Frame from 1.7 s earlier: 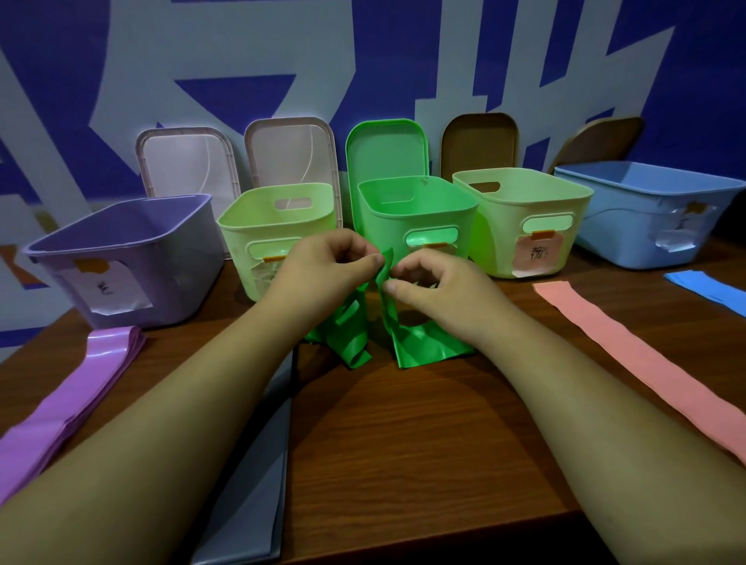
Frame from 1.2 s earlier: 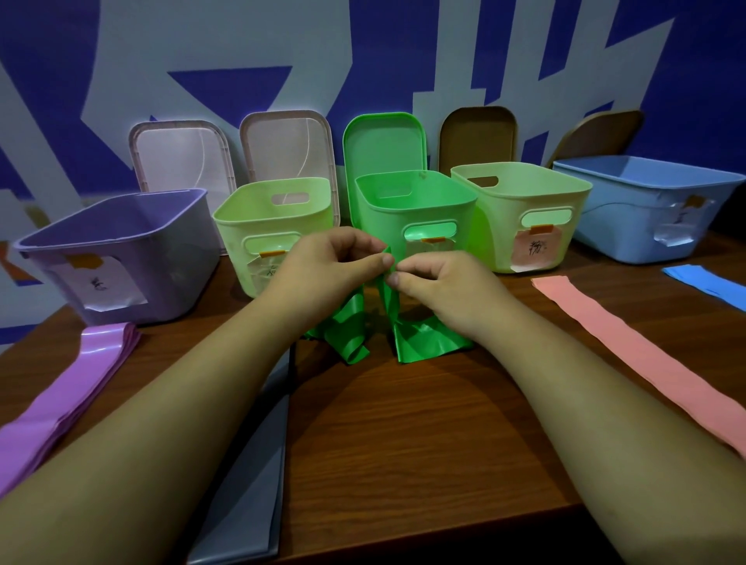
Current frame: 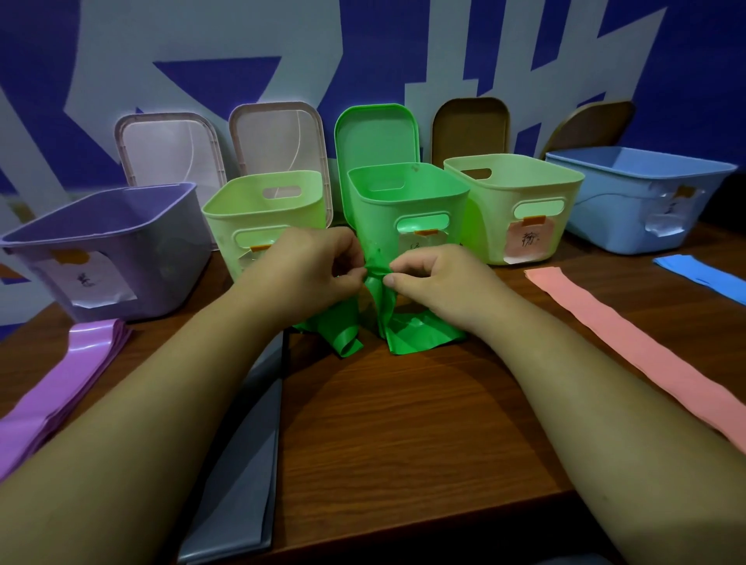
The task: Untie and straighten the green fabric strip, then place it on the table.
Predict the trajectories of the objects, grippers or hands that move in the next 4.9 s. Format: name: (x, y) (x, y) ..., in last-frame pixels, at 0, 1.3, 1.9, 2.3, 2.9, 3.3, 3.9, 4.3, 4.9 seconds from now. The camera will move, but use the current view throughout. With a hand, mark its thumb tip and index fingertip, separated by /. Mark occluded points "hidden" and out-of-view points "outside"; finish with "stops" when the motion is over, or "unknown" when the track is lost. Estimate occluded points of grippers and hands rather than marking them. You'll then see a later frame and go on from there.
green fabric strip: (396, 320) (399, 268) (421, 228) (395, 181) (375, 218) (380, 223) (410, 233) (428, 230) (420, 178)
left hand: (362, 274)/(359, 268) (361, 222)/(379, 204) (370, 103)/(409, 87) (340, 126)/(357, 123) (350, 123)/(352, 141) (342, 136)/(348, 123) (392, 140)/(437, 115) (366, 157)/(400, 151) (368, 58)/(401, 38)
right hand: (386, 277)/(383, 281) (385, 254)/(396, 233) (425, 215)/(405, 228) (420, 226)/(422, 260) (425, 218)/(430, 256) (418, 232)/(427, 271) (421, 219)/(401, 227) (416, 226)/(400, 222) (405, 235)/(397, 234)

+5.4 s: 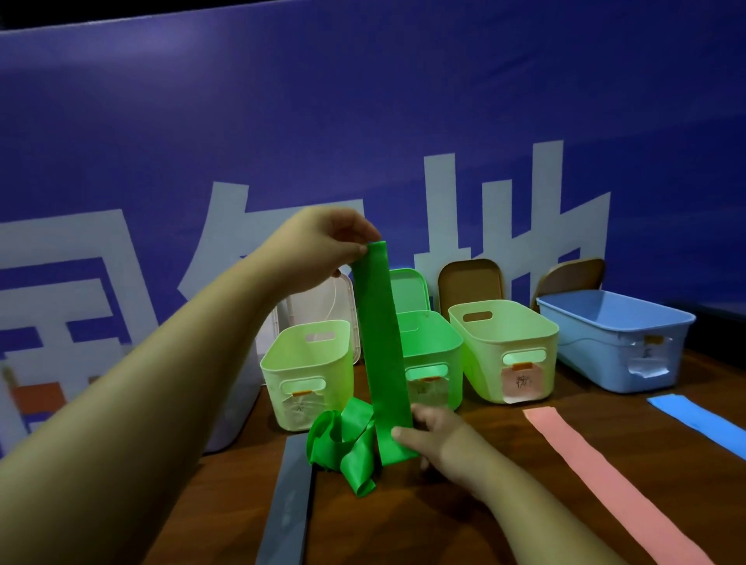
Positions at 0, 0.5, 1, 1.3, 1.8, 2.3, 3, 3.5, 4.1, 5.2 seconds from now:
green fabric strip: (384, 353) (398, 387) (461, 521) (473, 543) (481, 552) (457, 535) stops
green fabric strip: (347, 443) (347, 443) (347, 443) (347, 443) (347, 443) (347, 443) (353, 439) (356, 433) (397, 423) (394, 423)
left hand: (361, 246)/(376, 237) (366, 261)/(379, 254) (417, 376)/(425, 368) (424, 406)/(435, 400) (425, 428)/(436, 419) (400, 393)/(401, 394) (357, 428)/(359, 423) (360, 399)/(362, 396) (378, 420)/(375, 389) (373, 409)/(369, 412)
right hand: (393, 430)/(389, 421) (427, 490)/(421, 482) outside outside outside/(508, 558) (460, 488)/(476, 509) (383, 436)/(381, 436) (386, 410)/(386, 435) (407, 399)/(405, 407) (405, 399)/(402, 406)

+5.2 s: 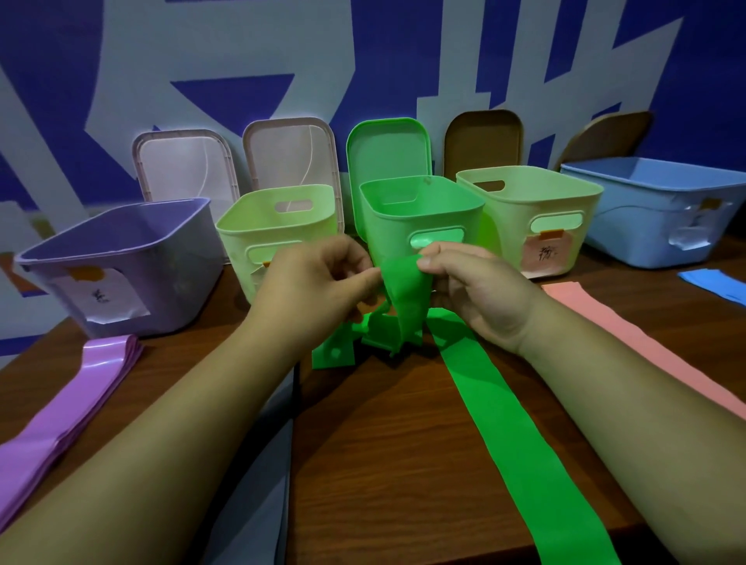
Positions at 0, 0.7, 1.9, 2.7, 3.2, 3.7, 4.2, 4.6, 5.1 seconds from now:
green fabric strip: (406, 291) (388, 305) (423, 270) (425, 271) (428, 210) (476, 105) (471, 88) (545, 176) (539, 405)
left hand: (377, 274)/(372, 279) (364, 281)/(369, 264) (370, 298)/(380, 283) (390, 302)/(392, 290) (404, 139)/(406, 125) outside outside (404, 11)/(405, 7) (433, 251)/(435, 254)
right hand: (420, 263)/(415, 271) (409, 277)/(412, 288) (458, 228)/(448, 225) (443, 242)/(427, 247) (441, 230)/(437, 261) (400, 273)/(392, 284) (443, 288)/(422, 273) (527, 374)/(495, 364) (578, 533)/(571, 447)

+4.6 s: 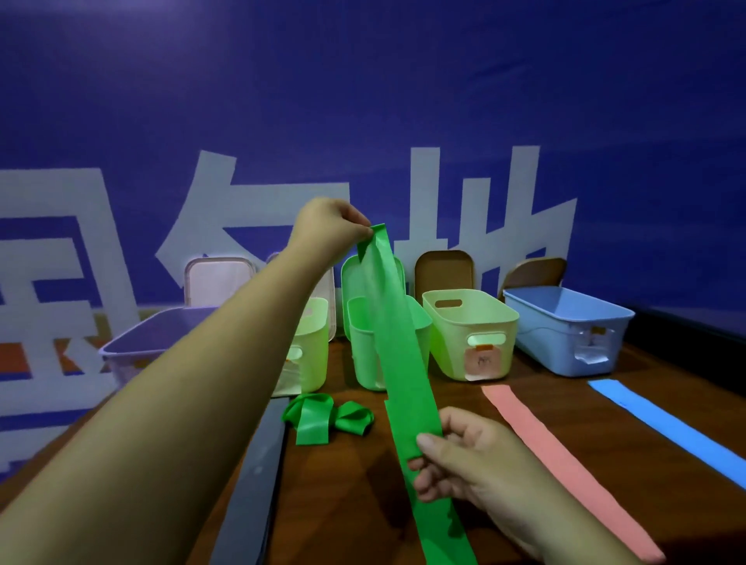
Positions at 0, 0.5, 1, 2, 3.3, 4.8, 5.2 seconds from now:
green fabric strip: (396, 347) (424, 463) (428, 495) stops
green fabric strip: (350, 418) (350, 418) (350, 418) (350, 418) (350, 418) (350, 412) (355, 403)
left hand: (367, 230)/(367, 231) (393, 359)/(392, 363) (397, 400)/(395, 401) (398, 400)/(397, 402) (392, 386)/(386, 389) (350, 404)/(361, 379) (354, 395)/(363, 371)
right hand: (418, 447)/(408, 442) (447, 558)/(459, 506) outside/(454, 520) outside/(458, 521) (469, 486)/(458, 499) (363, 408)/(357, 401) (371, 387)/(366, 382)

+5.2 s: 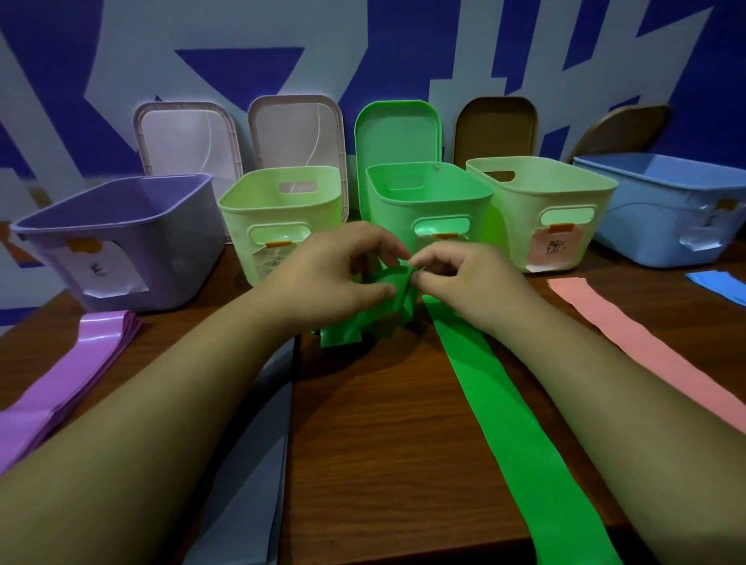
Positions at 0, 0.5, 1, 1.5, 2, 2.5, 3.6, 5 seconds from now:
green fabric strip: (390, 297) (398, 312) (398, 317) (387, 310) (368, 268) (408, 276) (400, 226) (445, 126)
left hand: (390, 285)/(403, 253) (397, 280)/(397, 260) (405, 277)/(406, 269) (373, 272)/(384, 265) (323, 206)/(322, 188) (389, 284)/(398, 273) (382, 141)/(393, 127) outside
right hand: (411, 276)/(404, 269) (417, 273)/(409, 262) (415, 273)/(409, 267) (413, 276)/(401, 266) (427, 283)/(410, 264) (422, 266)/(426, 215) (438, 258)/(419, 234) (429, 265)/(423, 260)

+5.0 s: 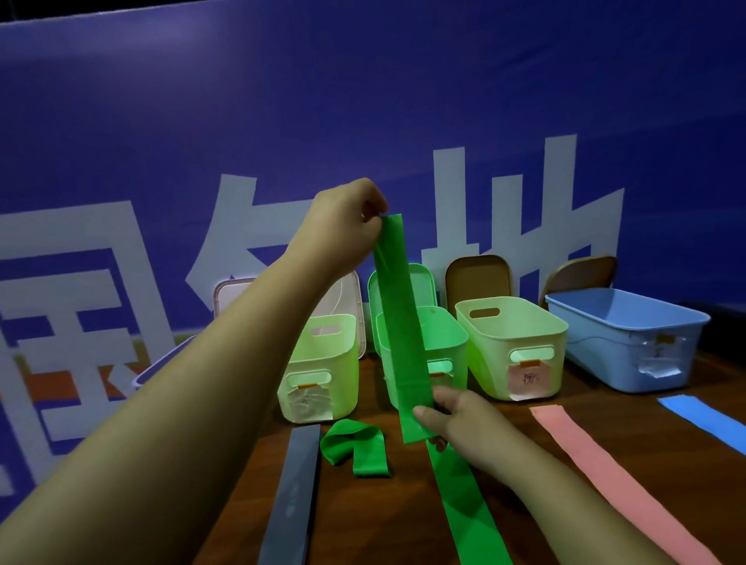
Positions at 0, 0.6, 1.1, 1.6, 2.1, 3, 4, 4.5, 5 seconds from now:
green fabric strip: (402, 328) (462, 472) (478, 542) (478, 547) (479, 555) stops
left hand: (368, 213)/(381, 206) (410, 331)/(416, 325) (425, 413)/(430, 410) (426, 415)/(431, 413) (424, 411)/(418, 410) (350, 424)/(354, 418) (357, 416)/(367, 411) (367, 419)/(372, 413) (355, 411)/(364, 409)
right hand: (413, 407)/(412, 400) outside/(489, 503) outside outside/(505, 564) (493, 559)/(499, 555) (387, 431)/(385, 438) (387, 417)/(383, 425) (381, 418)/(380, 428) (394, 407)/(393, 421)

